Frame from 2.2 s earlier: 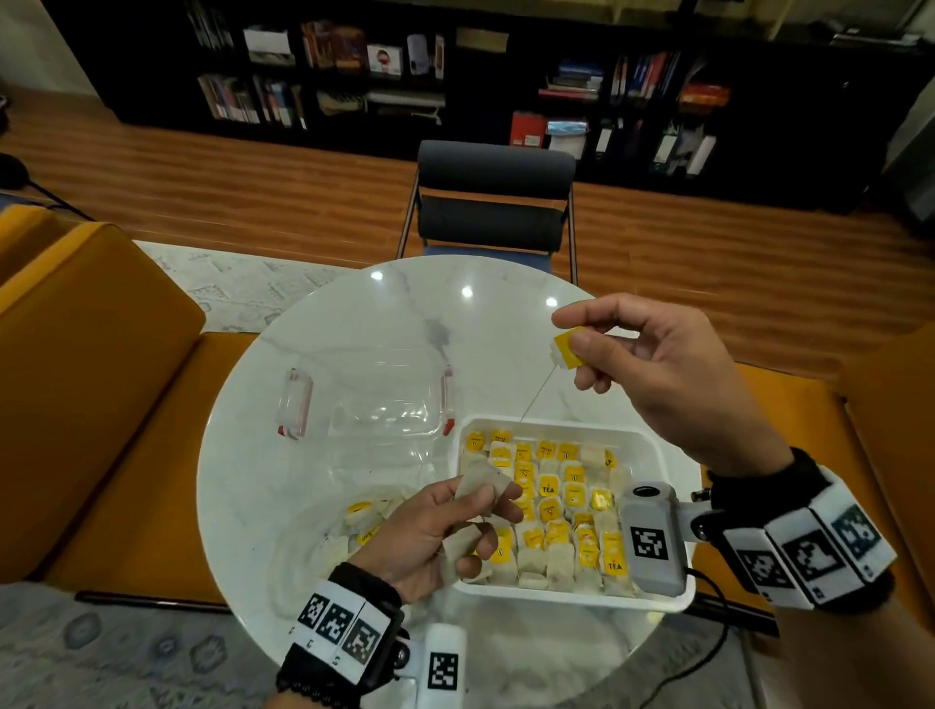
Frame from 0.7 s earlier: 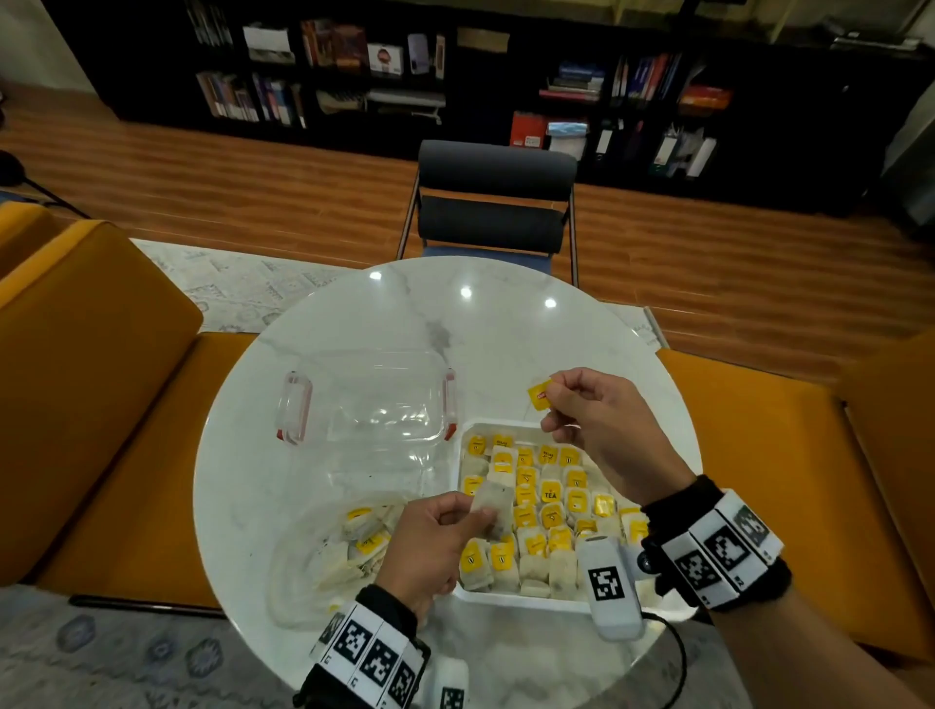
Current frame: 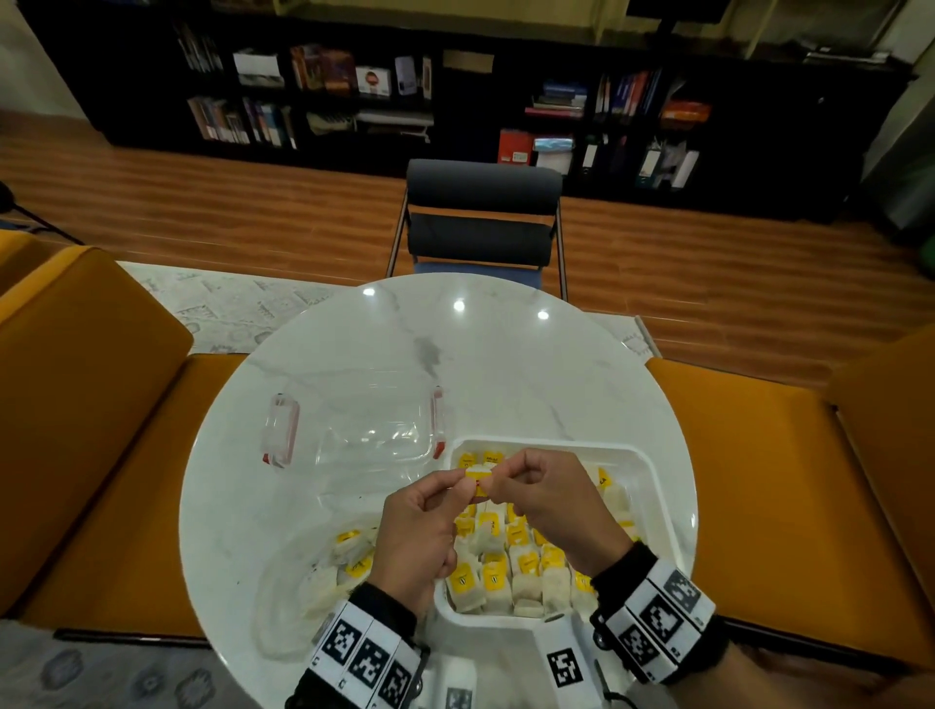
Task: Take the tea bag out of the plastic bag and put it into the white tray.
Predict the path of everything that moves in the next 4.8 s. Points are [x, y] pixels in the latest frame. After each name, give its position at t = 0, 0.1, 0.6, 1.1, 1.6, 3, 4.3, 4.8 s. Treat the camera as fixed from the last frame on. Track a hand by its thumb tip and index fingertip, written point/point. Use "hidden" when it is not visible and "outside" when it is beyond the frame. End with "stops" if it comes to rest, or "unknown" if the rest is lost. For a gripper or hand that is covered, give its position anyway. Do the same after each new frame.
tea bag with yellow tag: [488, 517] [491, 515] [494, 501] [496, 454] [505, 467] hidden hidden hidden
tea bag with green tag: hidden hidden hidden hidden hidden [402, 512] [473, 459] [482, 496]
left hand: [464, 480]/[471, 475] [468, 473]/[474, 472] [443, 375]/[454, 378] [481, 453]/[474, 457] [496, 467]/[482, 472] [418, 433]/[452, 459] [489, 450]/[500, 466] [460, 435]/[518, 493]
right hand: [485, 480]/[493, 485] [487, 477]/[496, 474] [485, 508]/[483, 510] [509, 444]/[503, 465] [500, 467]/[495, 460] [417, 537]/[404, 508] [530, 431]/[521, 415] [489, 481]/[493, 469]

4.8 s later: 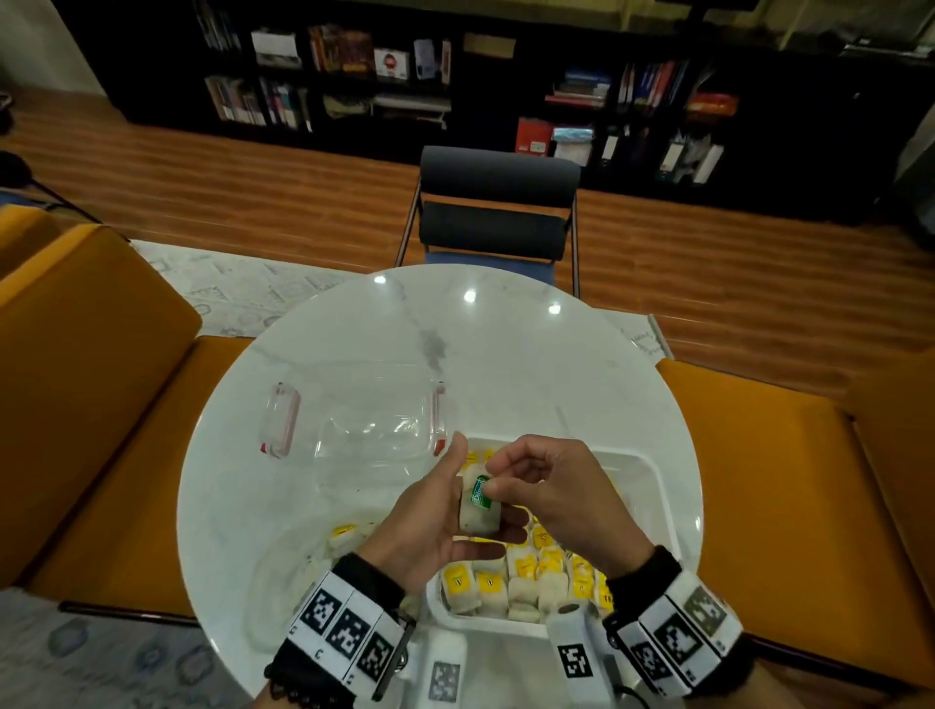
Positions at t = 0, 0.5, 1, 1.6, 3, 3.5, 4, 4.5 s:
tea bag with green tag: [479, 500] [489, 498] [507, 561] [488, 593] hidden hidden hidden hidden
clear plastic bag: [299, 575] [299, 575] [299, 575] [311, 627] [232, 611] [212, 605] [213, 607] [184, 610]
left hand: [460, 436]/[517, 499] [500, 485]/[496, 513] [422, 519]/[428, 529] [369, 522]/[374, 528] [340, 552]/[332, 523] [344, 588]/[323, 545] [308, 585]/[322, 566] [307, 549]/[313, 554]
right hand: [488, 486]/[492, 474] [495, 484]/[501, 485] [506, 558]/[513, 557] [487, 583]/[509, 565] [361, 553]/[347, 520] [354, 580]/[320, 542] [345, 552]/[346, 545] [338, 515]/[379, 509]

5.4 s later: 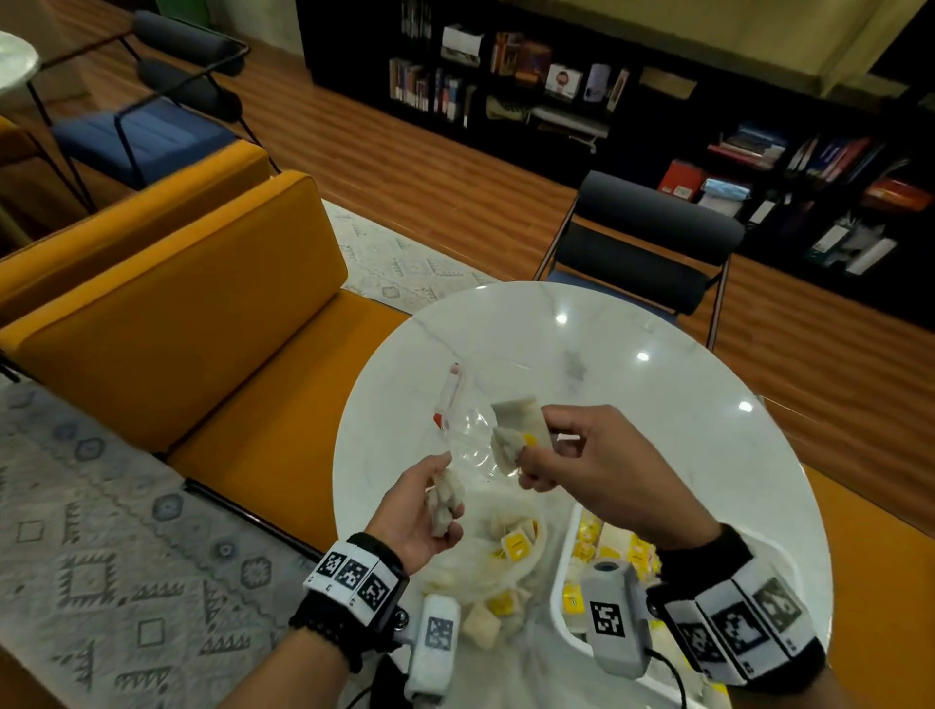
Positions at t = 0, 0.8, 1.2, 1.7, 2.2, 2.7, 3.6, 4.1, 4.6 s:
bunch of tea bags: [519, 433] [473, 507] [491, 528] [471, 542] [466, 516] [496, 496] [609, 458] [678, 492] [561, 519]
tea bag with yellow tag: hidden hidden hidden [531, 488] [537, 500] [540, 488] [687, 476] [748, 512] [665, 516]
left hand: [454, 458]/[450, 480] [484, 457]/[512, 484] [510, 489]/[547, 501] [504, 482]/[527, 510] [501, 478]/[505, 472] [553, 493]/[551, 483] [672, 464]/[668, 471] [735, 494]/[726, 496] [608, 511]/[605, 518]
right hand: [519, 447]/[517, 455] [484, 523]/[475, 456] [534, 502]/[540, 513] [551, 485]/[555, 500] [555, 484]/[556, 468] [555, 470]/[554, 461] [692, 483]/[694, 485] [751, 510]/[748, 510] [664, 517]/[666, 522]

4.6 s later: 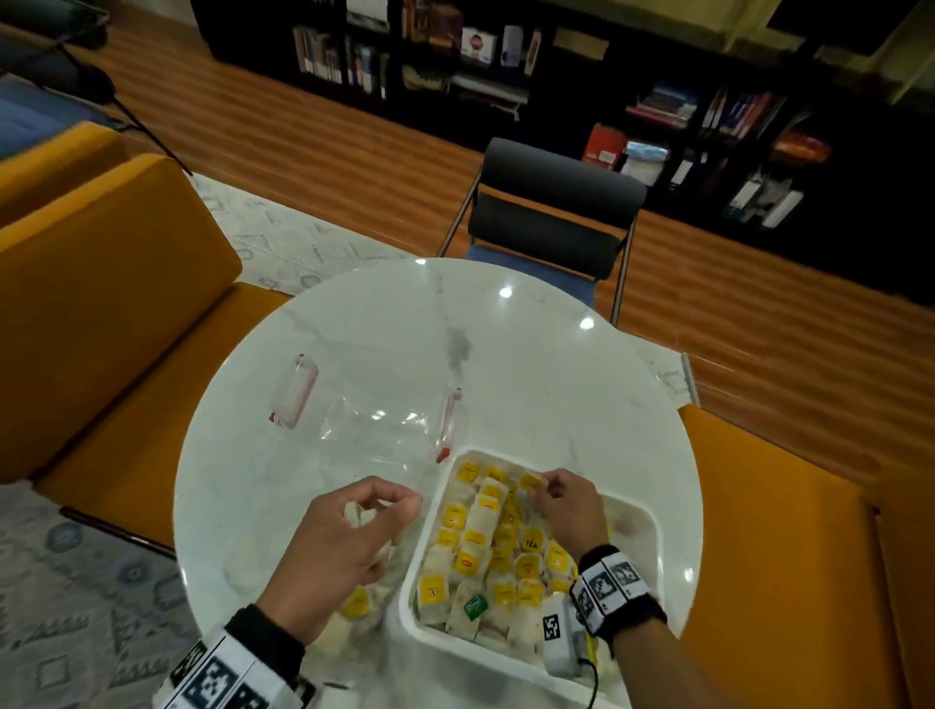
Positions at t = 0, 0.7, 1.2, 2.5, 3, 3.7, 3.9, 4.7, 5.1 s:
bunch of tea bags: [361, 516] [353, 530] [412, 541] [432, 481] [462, 427] [450, 429] [465, 439] [369, 532] [409, 519]
tea bag with yellow tag: hidden hidden hidden [516, 482] [524, 452] [513, 451] [531, 458] [523, 496] hidden
left hand: [414, 500]/[413, 508] [353, 445]/[404, 477] [445, 492]/[484, 492] [455, 448]/[478, 441] [525, 450]/[525, 440] [513, 427]/[513, 435] [525, 437]/[530, 439] [391, 453]/[423, 481] [437, 467]/[463, 474]
right hand: [531, 490]/[533, 494] [520, 493]/[518, 486] [478, 497]/[475, 493] [556, 468]/[558, 443] [559, 441]/[566, 417] [550, 448]/[563, 425] [530, 458]/[531, 455] [528, 503]/[533, 498] [489, 471]/[502, 489]

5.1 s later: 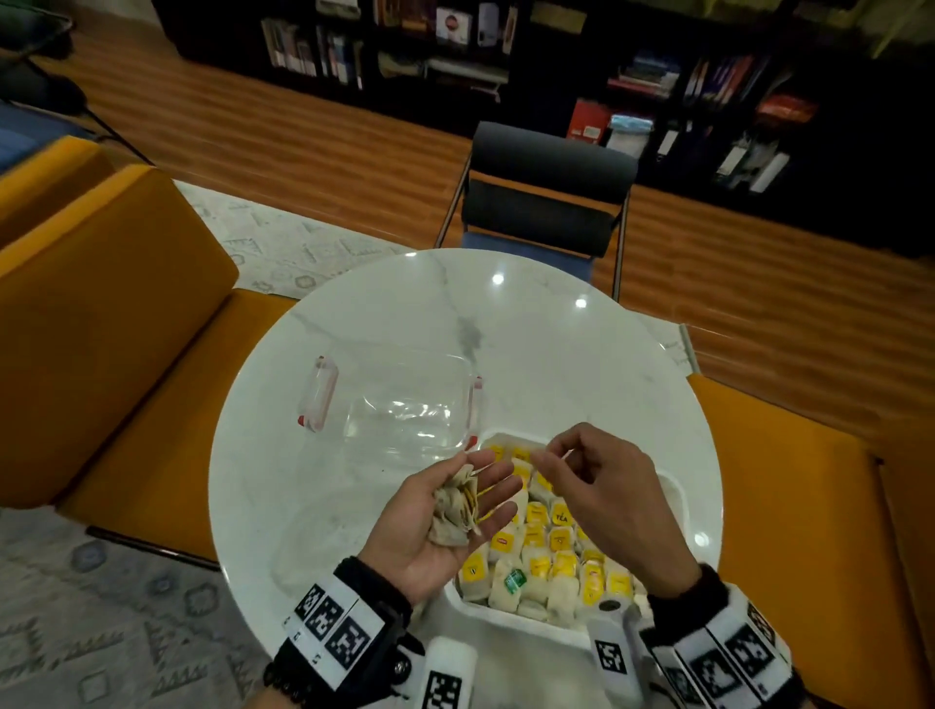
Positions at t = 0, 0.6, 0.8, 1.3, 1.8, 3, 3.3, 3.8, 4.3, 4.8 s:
bunch of tea bags: [454, 507] [466, 537] [472, 543] [473, 534] [486, 525] [503, 433] [485, 429] [413, 520] [408, 519] [482, 528]
tea bag with yellow tag: hidden [496, 512] [504, 517] [503, 498] [504, 464] [584, 441] [596, 435] [551, 484] [544, 484] hidden
left hand: [475, 455]/[501, 460] [503, 457]/[529, 479] [512, 474]/[529, 473] [502, 467]/[525, 459] [495, 438]/[517, 451] [574, 433]/[556, 440] [547, 422]/[542, 424] [420, 446]/[446, 461] [421, 456]/[451, 454] [515, 464]/[537, 455]
right hand: [529, 456]/[544, 471] [524, 485]/[526, 507] [527, 476]/[532, 496] [523, 473]/[531, 479] [517, 482]/[528, 487] [621, 450]/[618, 419] [600, 438]/[591, 427] [550, 500]/[559, 508] [547, 499]/[548, 504] [506, 485]/[527, 509]

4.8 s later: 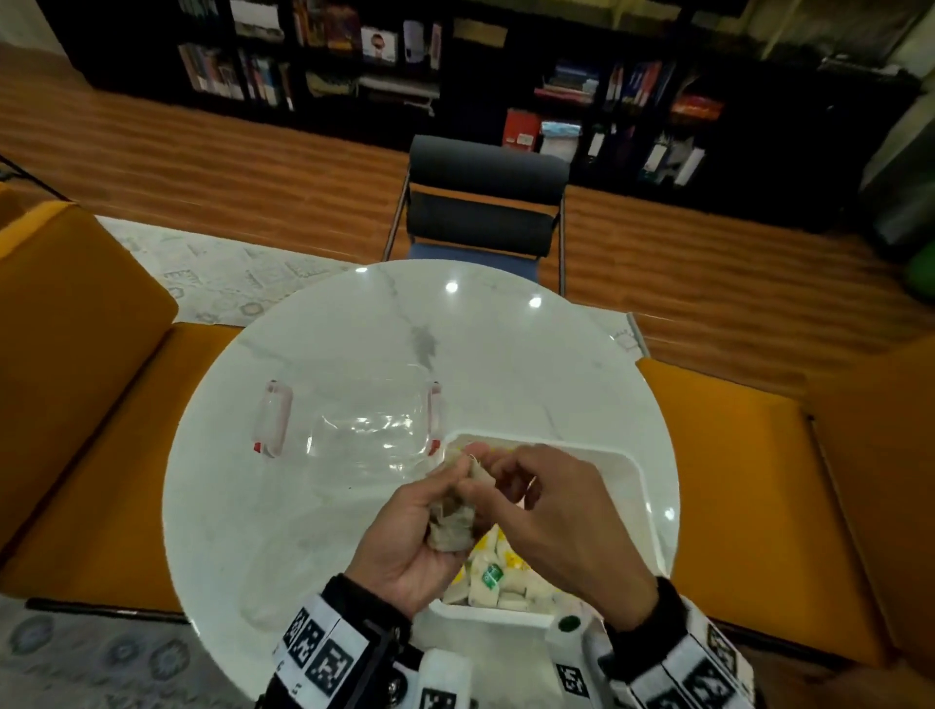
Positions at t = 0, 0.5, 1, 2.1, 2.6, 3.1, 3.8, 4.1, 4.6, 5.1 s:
bunch of tea bags: [450, 525] [454, 491] hidden [440, 468] [406, 532] [405, 514] [396, 554] [404, 530] [417, 489] [431, 446]
tea bag with yellow tag: [478, 477] [529, 477] [513, 482] [525, 445] [513, 520] hidden hidden hidden hidden hidden
plain beige tea bag: hidden hidden hidden hidden hidden hidden [417, 498] [453, 461] [449, 445] [498, 423]
left hand: [476, 458]/[497, 447] [459, 459]/[472, 458] [539, 495]/[531, 462] [479, 445]/[469, 445] [413, 456]/[427, 457] [388, 424]/[445, 445] [405, 437]/[457, 480] [433, 480]/[428, 410] [449, 435]/[453, 450] [476, 430]/[488, 421]
right hand: [467, 479]/[491, 499] [545, 464]/[542, 465] [540, 452]/[526, 450] [535, 450]/[546, 463] [521, 522]/[528, 525] [470, 457]/[488, 464] [419, 476]/[435, 489] [465, 439]/[462, 438] [459, 436]/[462, 420] [522, 414]/[504, 414]

